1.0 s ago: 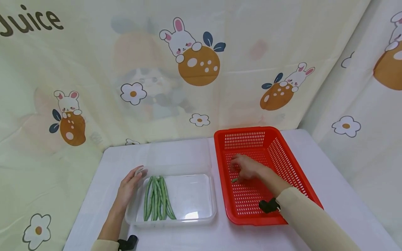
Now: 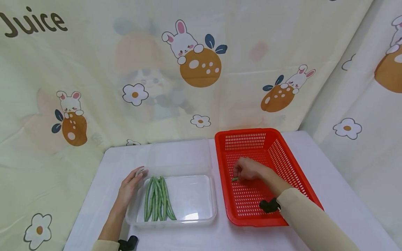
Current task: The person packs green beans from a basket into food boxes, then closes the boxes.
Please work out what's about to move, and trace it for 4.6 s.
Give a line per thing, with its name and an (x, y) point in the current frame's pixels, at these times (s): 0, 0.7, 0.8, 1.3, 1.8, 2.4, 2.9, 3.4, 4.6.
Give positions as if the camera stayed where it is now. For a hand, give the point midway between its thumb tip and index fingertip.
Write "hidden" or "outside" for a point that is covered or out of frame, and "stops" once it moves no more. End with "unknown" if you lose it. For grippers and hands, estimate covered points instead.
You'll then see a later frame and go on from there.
green bean: (237, 180) (249, 175) (249, 173) (239, 162) (223, 152) (208, 148) (188, 160) (177, 169) (166, 185)
right hand: (241, 177) (237, 165) (237, 160) (232, 140) (222, 130) (208, 126) (190, 137) (180, 148) (170, 164)

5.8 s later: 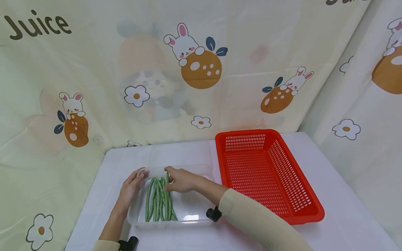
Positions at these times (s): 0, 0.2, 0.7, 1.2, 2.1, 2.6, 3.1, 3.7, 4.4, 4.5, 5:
left hand: (152, 169) (153, 169) (154, 168) (159, 157) (165, 151) (165, 155) (166, 154) (164, 151) stops
right hand: (172, 177) (173, 177) (178, 168) (185, 148) (201, 144) (203, 151) (203, 149) (205, 141) (202, 141) (202, 140) (206, 138)

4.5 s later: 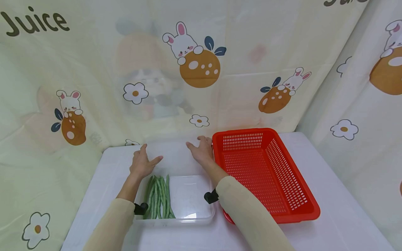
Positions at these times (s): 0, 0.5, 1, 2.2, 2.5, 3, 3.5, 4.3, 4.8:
translucent plastic lid: (175, 151) (174, 149) (173, 147) (167, 139) (165, 138) (164, 135) (162, 134) (155, 148) (163, 164)
left hand: (161, 149) (161, 149) (160, 147) (146, 144) (144, 144) (135, 137) (133, 139) (134, 141) (137, 142)
right hand: (200, 140) (204, 138) (206, 136) (200, 132) (198, 131) (204, 126) (210, 123) (195, 122) (193, 135)

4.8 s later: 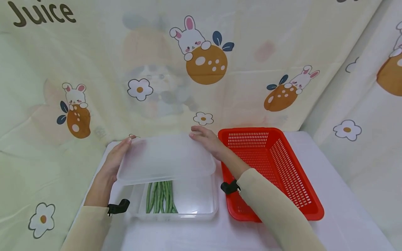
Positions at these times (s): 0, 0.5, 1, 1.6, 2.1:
translucent plastic lid: (167, 160) (169, 171) (173, 182) (175, 186) (174, 187)
left hand: (142, 137) (145, 145) (151, 154) (153, 162) (153, 162)
right hand: (197, 132) (200, 144) (202, 154) (203, 158) (205, 159)

